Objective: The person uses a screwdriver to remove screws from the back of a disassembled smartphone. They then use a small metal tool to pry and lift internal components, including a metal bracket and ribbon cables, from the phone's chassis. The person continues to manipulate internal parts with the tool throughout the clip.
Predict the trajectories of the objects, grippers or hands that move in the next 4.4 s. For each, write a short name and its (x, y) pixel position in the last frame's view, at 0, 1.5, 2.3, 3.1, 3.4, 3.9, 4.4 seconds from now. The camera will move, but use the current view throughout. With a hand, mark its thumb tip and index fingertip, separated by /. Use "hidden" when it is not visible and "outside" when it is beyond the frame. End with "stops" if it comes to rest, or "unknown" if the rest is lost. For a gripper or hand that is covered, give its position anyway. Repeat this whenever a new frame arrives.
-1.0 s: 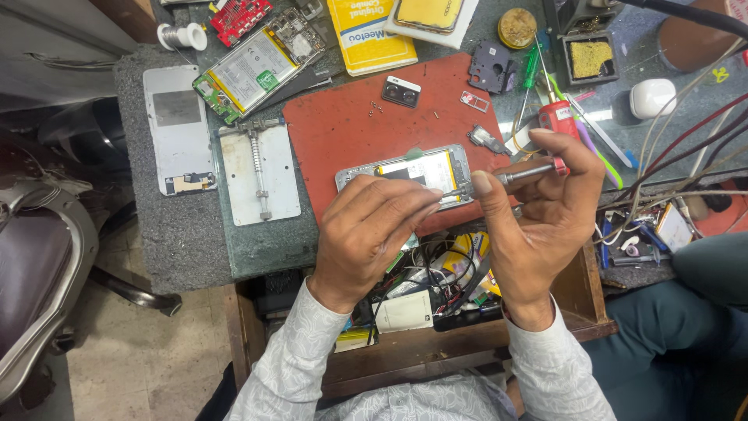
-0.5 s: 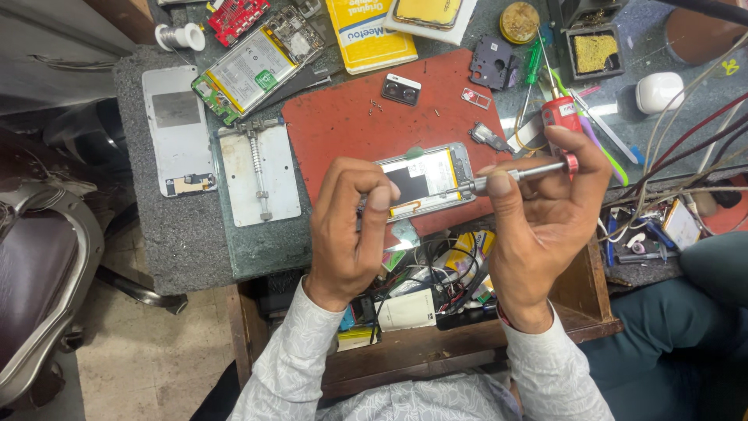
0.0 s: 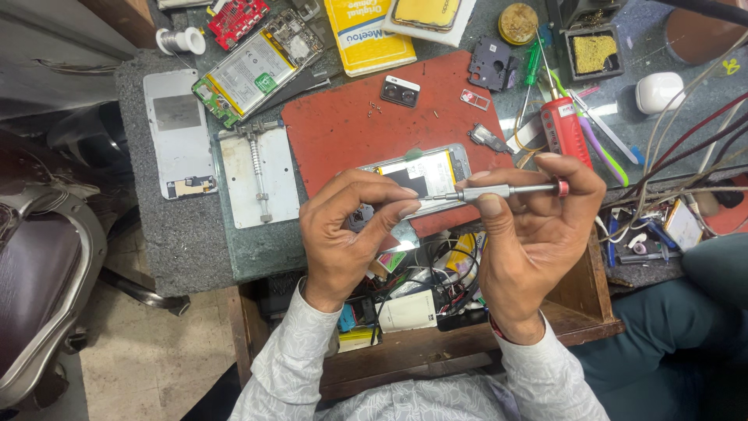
silver precision screwdriver with red cap: (500, 192) (552, 191) (517, 193) (518, 193) (516, 196) (530, 160) (469, 147)
left hand: (411, 208)/(406, 198) (410, 201)/(397, 157) (329, 172)/(359, 161) (317, 171)/(364, 156) (332, 163)/(374, 150) (369, 151)/(377, 135) (403, 183)/(398, 159)
right hand: (486, 192)/(542, 172) (528, 184)/(591, 164) (498, 194)/(518, 158) (514, 194)/(509, 166) (521, 185)/(521, 167) (523, 178)/(542, 127) (464, 146)/(510, 118)

